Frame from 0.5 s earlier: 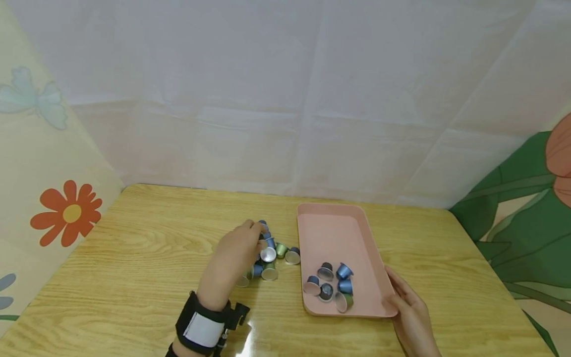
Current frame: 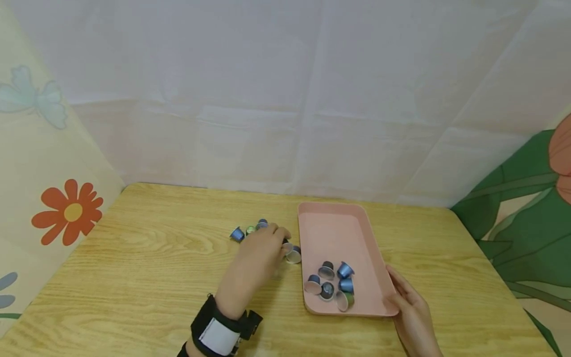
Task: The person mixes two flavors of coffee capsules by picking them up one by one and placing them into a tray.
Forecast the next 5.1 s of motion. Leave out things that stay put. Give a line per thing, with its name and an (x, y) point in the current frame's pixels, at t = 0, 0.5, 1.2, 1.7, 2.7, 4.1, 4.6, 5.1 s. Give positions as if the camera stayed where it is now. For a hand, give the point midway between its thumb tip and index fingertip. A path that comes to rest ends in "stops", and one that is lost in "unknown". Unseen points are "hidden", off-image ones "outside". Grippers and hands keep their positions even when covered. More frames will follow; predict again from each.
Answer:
dark coffee capsule: (286, 247) (316, 268) (335, 282) (334, 279) stops
green coffee capsule: (242, 278) (242, 278) (242, 278) (242, 278) hidden (248, 263) (274, 254) (311, 271)
left hand: (299, 245) (326, 266) (342, 280) (336, 279) (267, 270) (259, 265) (290, 257) (325, 275)

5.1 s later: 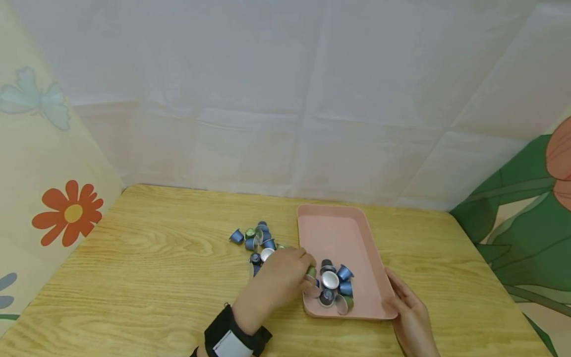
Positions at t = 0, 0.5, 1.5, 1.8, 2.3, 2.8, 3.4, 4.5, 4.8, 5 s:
green coffee capsule: (310, 273) (328, 298) (313, 302) stops
dark coffee capsule: (267, 254) (267, 254) hidden hidden hidden hidden hidden hidden (339, 308) (333, 308)
left hand: (324, 278) (338, 300) (306, 262) (292, 253) (286, 255) (285, 254) (312, 251) (357, 300) (350, 297) (335, 291)

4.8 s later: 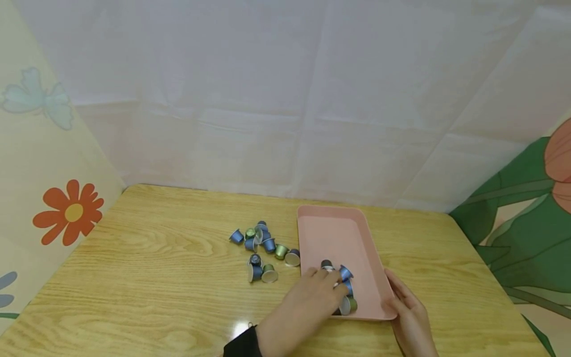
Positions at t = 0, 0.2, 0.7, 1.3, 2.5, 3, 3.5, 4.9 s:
green coffee capsule: (269, 274) (269, 274) (272, 274) (276, 275) (301, 261) (333, 285) hidden (338, 289)
left hand: (350, 297) (335, 291) (298, 266) (285, 271) (314, 264) (343, 283) (353, 296) (302, 266)

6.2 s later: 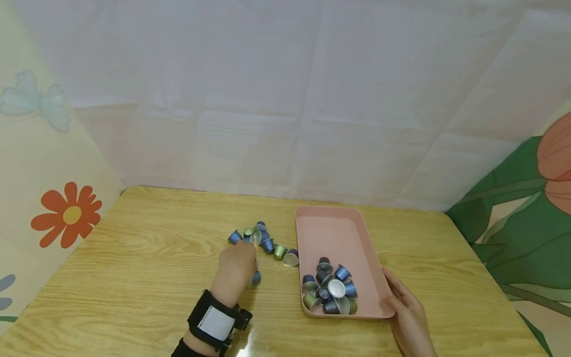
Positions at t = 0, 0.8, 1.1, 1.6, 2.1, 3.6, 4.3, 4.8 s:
dark coffee capsule: hidden (282, 252) (302, 255) (313, 272) (308, 255) stops
blue coffee capsule: (248, 241) (248, 241) (248, 241) (248, 241) (248, 241) (253, 248) (269, 246) (284, 250)
left hand: (263, 261) (289, 253) (314, 254) (327, 273) (305, 255) (268, 251) (284, 246) (299, 252)

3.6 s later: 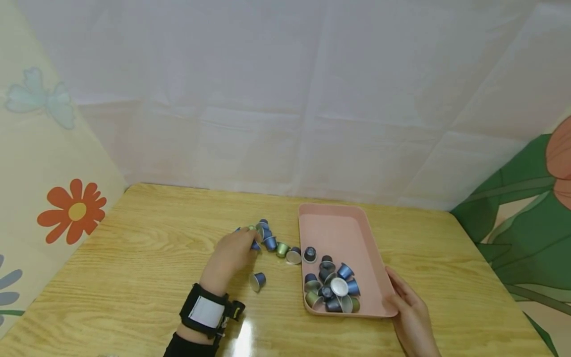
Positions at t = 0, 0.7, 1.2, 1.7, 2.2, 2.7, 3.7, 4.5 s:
blue coffee capsule: (255, 246) (271, 244) (287, 248) (309, 266) (315, 273) (314, 272) (309, 263) (309, 263)
left hand: (270, 249) (287, 245) (302, 250) (325, 269) (328, 275) (327, 273) (284, 266) (269, 283)

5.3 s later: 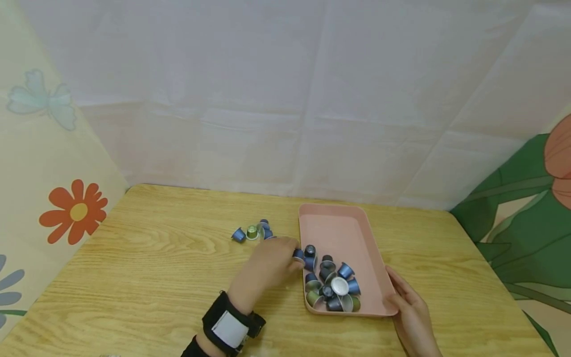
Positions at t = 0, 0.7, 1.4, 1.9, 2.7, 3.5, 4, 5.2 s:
blue coffee capsule: (299, 257) (328, 278) (320, 272) (315, 277) stops
blue coffee capsule: (239, 235) (239, 235) (239, 235) (239, 235) (240, 236) (240, 240) (263, 240) (318, 270)
left hand: (312, 259) (341, 277) (335, 269) (303, 241) (254, 235) (256, 246) (279, 245) (332, 275)

